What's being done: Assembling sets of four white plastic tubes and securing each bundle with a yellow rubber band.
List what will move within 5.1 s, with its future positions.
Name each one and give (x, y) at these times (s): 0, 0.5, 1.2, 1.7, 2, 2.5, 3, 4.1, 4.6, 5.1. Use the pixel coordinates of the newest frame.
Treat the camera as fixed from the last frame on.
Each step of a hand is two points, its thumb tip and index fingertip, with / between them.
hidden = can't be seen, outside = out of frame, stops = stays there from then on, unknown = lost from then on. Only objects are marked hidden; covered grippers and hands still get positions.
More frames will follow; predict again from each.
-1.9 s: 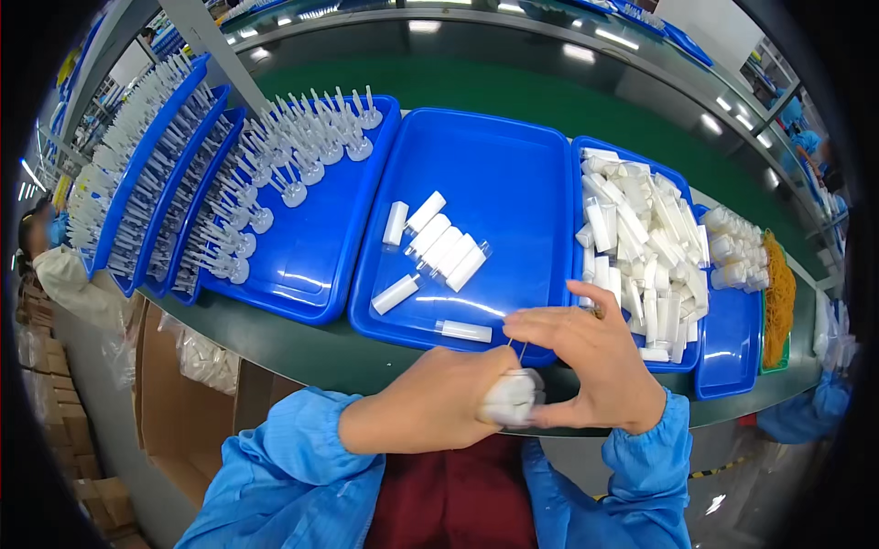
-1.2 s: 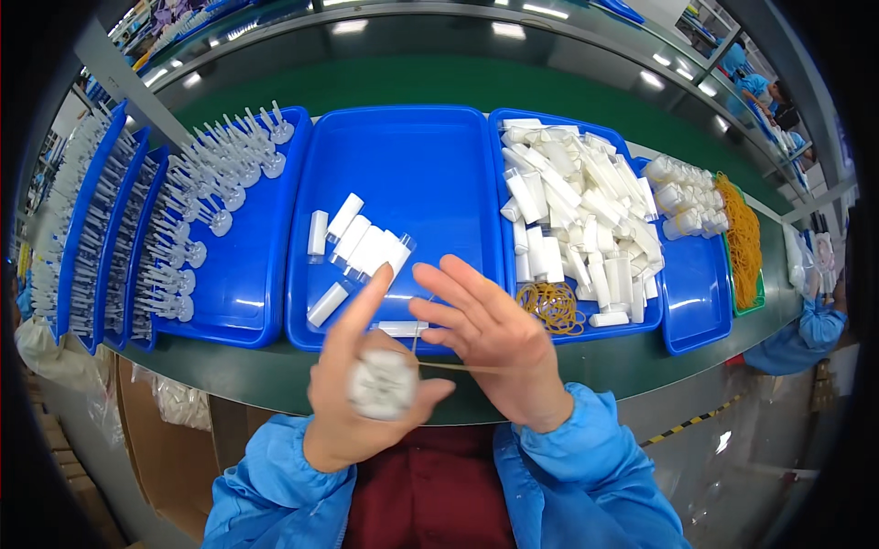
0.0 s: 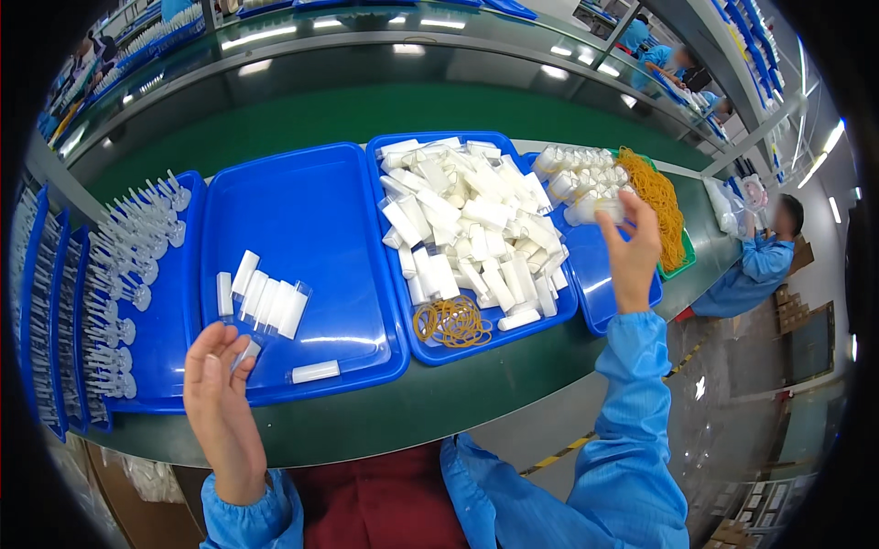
white plastic tube: (316, 372) (316, 372) (316, 372) (303, 368) (333, 328) (321, 341) (339, 347) (335, 349) (322, 369) (274, 372)
clear four-pronged base: (137, 300) (137, 300) (137, 300) (137, 300) (144, 308) (155, 321) (168, 334) (309, 423) (303, 427) (270, 413)
left hand: (202, 357)/(218, 323) (199, 361)/(205, 340) (197, 354)/(191, 335) (186, 302)/(183, 294) (142, 295)/(141, 286) (141, 280)/(141, 269) (175, 335)/(169, 318) (326, 442)/(325, 431) (318, 444)/(326, 430) (285, 415)/(272, 409)
right hand: (600, 216)/(620, 195) (571, 226)/(605, 215) (596, 217)/(608, 220) (331, 369)/(317, 352) (356, 325)/(344, 315) (326, 358)/(301, 307) (335, 360)/(325, 308) (331, 336)/(324, 302) (317, 360)/(311, 322) (310, 315)/(292, 300)

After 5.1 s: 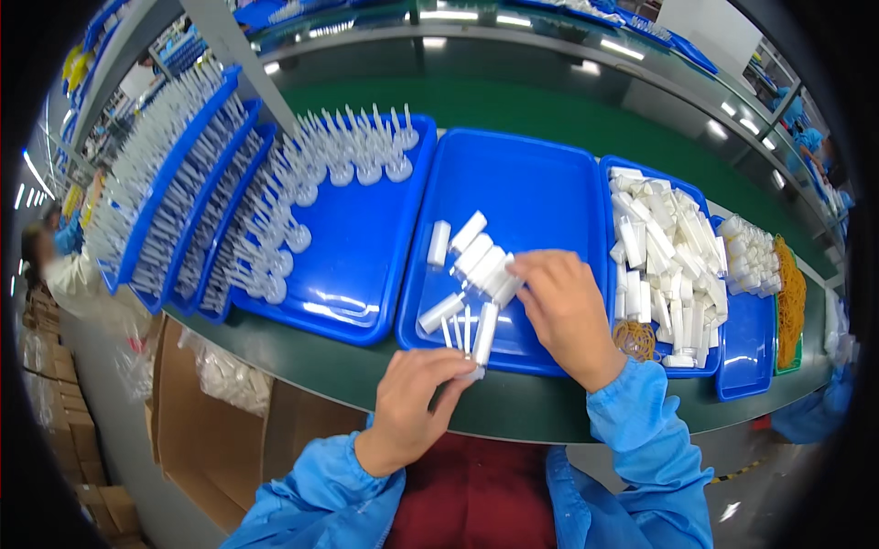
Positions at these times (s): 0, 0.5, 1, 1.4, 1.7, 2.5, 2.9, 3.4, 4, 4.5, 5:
white plastic tube: (485, 334) (516, 354) (551, 392) (536, 394) (438, 337) (496, 371) (497, 357) (445, 333) (486, 357) (485, 353) (483, 369)
white plastic tube: (508, 288) (573, 313) (580, 360) (543, 399) (454, 330) (504, 373) (510, 361) (471, 340) (496, 363) (493, 361) hidden
white plastic tube: (441, 313) (441, 313) (441, 313) (441, 313) (441, 313) (561, 354) (528, 390) (485, 337) (521, 371) (516, 373) hidden
white plastic tube: (496, 277) (496, 277) (496, 277) (496, 277) (496, 277) (496, 277) (496, 277) (492, 291) (546, 317) (539, 334) (503, 382)
clear four-pronged base: (471, 371) (498, 394) (530, 428) (523, 409) (432, 372) (510, 410) (510, 402) (471, 374) (508, 395) (508, 391) hidden
left hand: (463, 377)/(466, 367) (477, 399)/(502, 377) (502, 430)/(538, 414) (507, 421)/(523, 408) (419, 376)/(412, 366) (489, 434)/(516, 423) (494, 430)/(513, 415) (459, 387)/(465, 373) (485, 419)/(511, 404) (486, 417)/(511, 404) (509, 422)/(483, 324)
right hand: (528, 294)/(518, 273) (592, 282)/(579, 301) (584, 302)/(579, 339) (547, 347)/(553, 361) (480, 300)/(467, 286) (550, 300)/(557, 337) (519, 346)/(531, 355) (517, 297)/(505, 276) (548, 310)/(545, 270) (533, 339)/(540, 288) (503, 387)/(498, 344)

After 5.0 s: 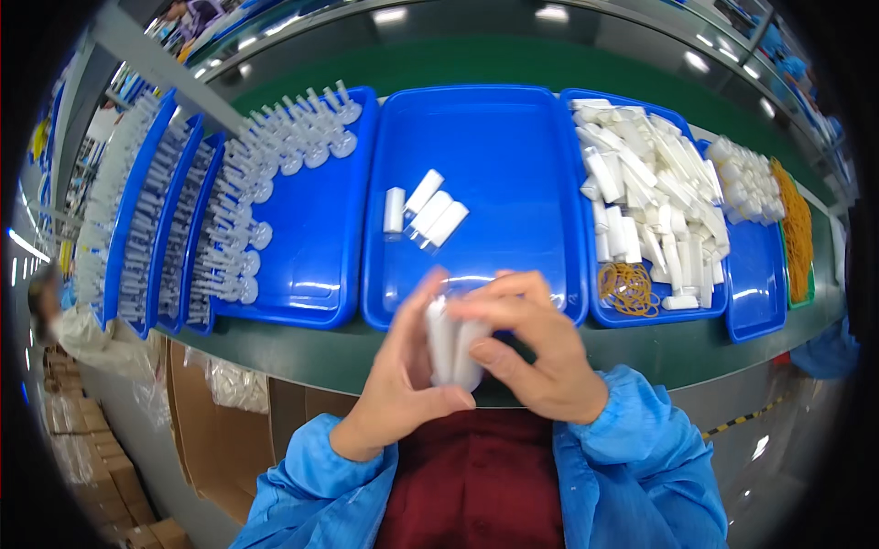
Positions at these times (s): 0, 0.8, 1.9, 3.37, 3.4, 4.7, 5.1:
yellow rubber band: hidden (630, 296) (611, 302) hidden hidden hidden hidden
bundle of four white tubes: hidden (468, 366) (534, 305) (509, 338) (500, 337) (776, 219) (776, 223)
left hand: (477, 395)/(445, 289) (518, 391)/(495, 375) (582, 332)/(565, 332) (448, 261)/(504, 218) (428, 254)/(505, 223) (392, 261)/(407, 223) (405, 270)/(418, 235)
right hand: (468, 355)/(452, 309) (630, 316)/(639, 302) (600, 309)/(606, 271) (490, 354)/(504, 321) (481, 356)/(494, 324) (749, 213)/(761, 202) (744, 210)/(750, 195)

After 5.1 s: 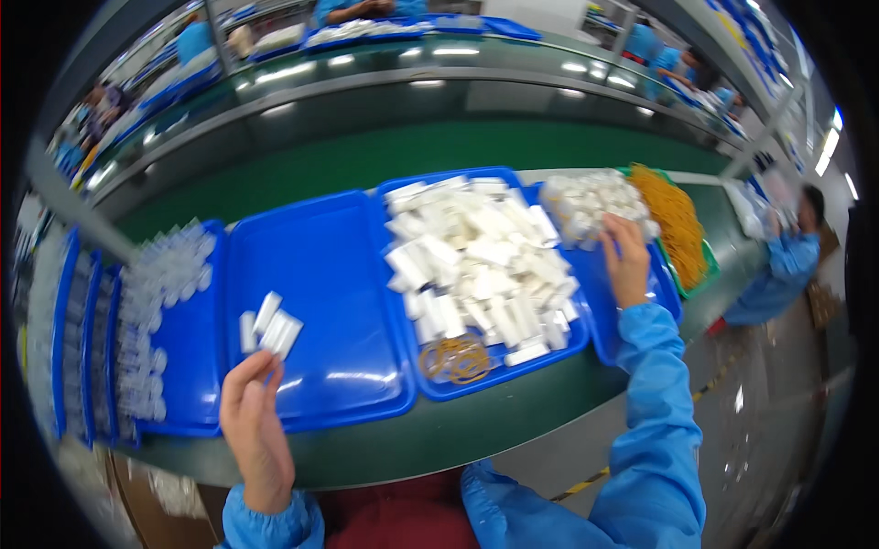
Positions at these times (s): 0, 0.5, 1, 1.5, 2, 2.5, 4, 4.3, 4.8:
white plastic tube: (287, 338) (287, 338) (298, 348) (309, 351) (355, 375) (335, 365) (290, 426) (261, 395) (308, 427)
white plastic tube: (273, 331) (273, 331) (273, 331) (273, 331) (273, 331) (273, 331) (273, 331) (272, 338) (323, 346)
clear four-pronged base: hidden hidden hidden hidden (196, 350) (271, 409) (293, 458) (267, 434) (319, 465)
left hand: (247, 385)/(260, 353) (254, 384)/(252, 367) (176, 374)/(167, 359) (166, 350)/(166, 343) (190, 367)/(197, 347) (266, 417)/(259, 399) (300, 457)/(287, 453) (270, 440)/(247, 434) (313, 467)/(304, 454)
right hand: (605, 235)/(607, 219) (402, 310)/(369, 302) (335, 357)/(298, 345) (324, 355)/(303, 334) (366, 371)/(362, 323) (346, 357)/(342, 319) (304, 426)/(286, 377) (292, 341)/(273, 321) (321, 341)/(312, 308)

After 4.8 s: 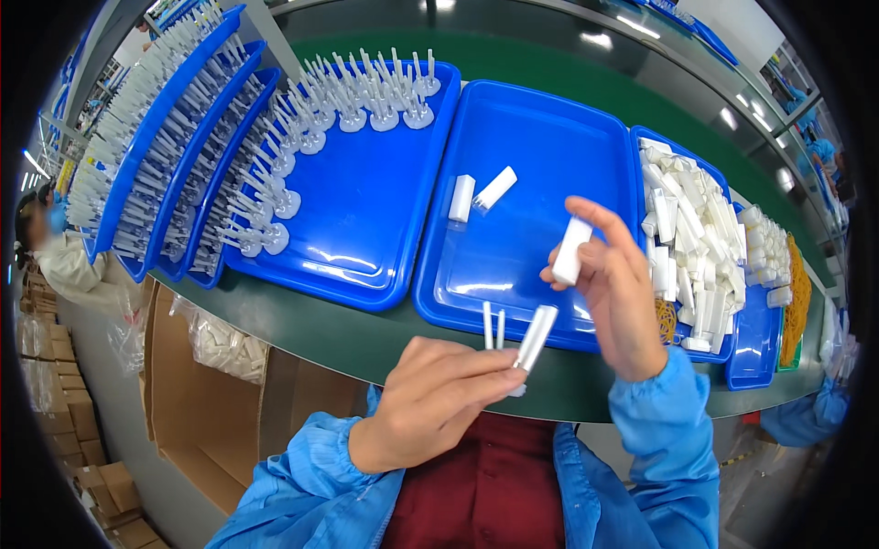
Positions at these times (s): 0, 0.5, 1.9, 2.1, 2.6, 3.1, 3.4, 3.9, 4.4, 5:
white plastic tube: (536, 339) (541, 350) (483, 316) (475, 313) (421, 288) (472, 312) (487, 323) (491, 326) (510, 337) (533, 381)
white plastic tube: (571, 251) (569, 294) (493, 320) (484, 316) (454, 283) (488, 321) (500, 333) (503, 337) (518, 346) (542, 383)
white plastic tube: (494, 188) (494, 188) (540, 268) (526, 298) (463, 289) (518, 330) (533, 340) (537, 350) (544, 366) (567, 409)
white plastic tube: (461, 199) (461, 199) (461, 199) (461, 199) (458, 206) (541, 249) (553, 275) (563, 290) (580, 311) (603, 354)
clear four-pronged base: (512, 386) (519, 389) (508, 360) (503, 354) (455, 336) (497, 364) (511, 373) (517, 377) (528, 389) (546, 436)
left hand: (490, 385)/(511, 370) (500, 388)/(524, 375) (483, 380)/(514, 368) (487, 374)/(504, 358) (442, 343)/(436, 329) (474, 380)/(500, 369) (492, 389)/(516, 377) (495, 393)/(522, 381) (508, 410)/(535, 391) (518, 438)/(552, 436)
right hand: (579, 246)/(563, 206) (583, 276)/(576, 233) (543, 255)/(541, 220) (521, 304)/(534, 249) (479, 214)/(461, 192) (549, 230)/(534, 199) (562, 259)/(550, 228) (570, 278)/(569, 239) (589, 305)/(590, 256) (616, 354)/(612, 308)

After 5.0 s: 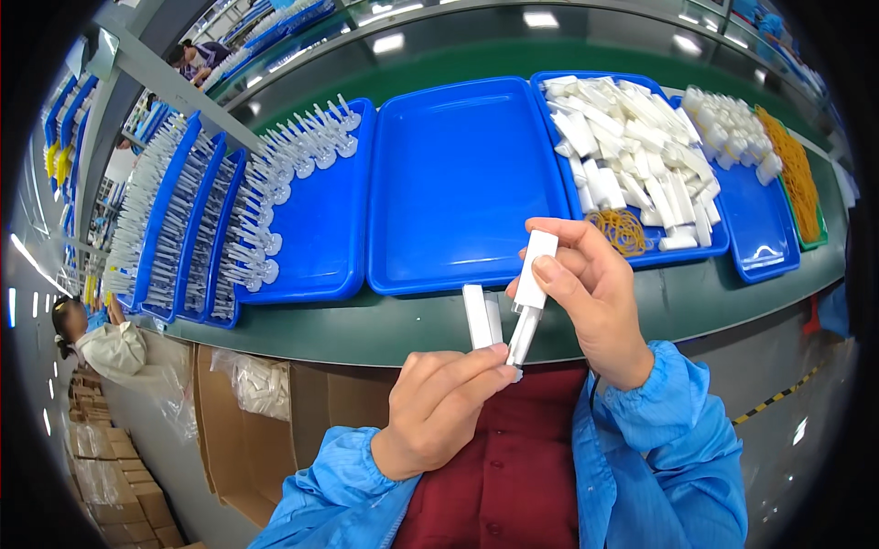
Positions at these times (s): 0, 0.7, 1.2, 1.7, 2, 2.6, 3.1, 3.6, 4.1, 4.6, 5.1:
white plastic tube: (475, 316) (519, 317) (523, 356) (494, 318) (478, 313) (512, 296) (534, 281) (463, 261) (539, 332) (562, 312) hidden
white plastic tube: (493, 320) (536, 313) (523, 313) (513, 312) (497, 307) (531, 276) (541, 256) (474, 244) (563, 314) hidden hidden
white plastic tube: (521, 336) hidden hidden (516, 329) (501, 323) (545, 301) (560, 265) (495, 247) (578, 338) hidden hidden
white plastic tube: (536, 270) (562, 333) (533, 373) (499, 333) (482, 328) (526, 312) (548, 285) (488, 259) (556, 349) (565, 326) hidden
clear four-pronged base: (510, 371) (526, 370) (535, 400) hidden hidden hidden hidden hidden hidden hidden hidden
yellow rubber band: hidden hidden hidden (602, 218) (611, 221) (579, 276) (611, 269) (545, 326) (599, 312) (540, 322) (589, 283)
left hand: (487, 381)/(507, 365) (510, 383)/(513, 378) (557, 364)/(555, 340) (553, 357)/(538, 336) (537, 337)/(522, 325) (571, 282)/(543, 273) (580, 315)/(561, 306) (525, 288)/(508, 305) (585, 331)/(548, 230) (570, 338)/(547, 231) (605, 351)/(556, 229)
right hand: (538, 262)/(531, 226) (550, 339)/(558, 289) (528, 397)/(530, 321) (605, 235)/(596, 206) (628, 217)/(631, 210) (599, 278)/(606, 271) (558, 314)/(583, 195) (597, 400)/(593, 371) (672, 288)/(590, 211) (557, 349)/(564, 288) (612, 318)/(622, 270)

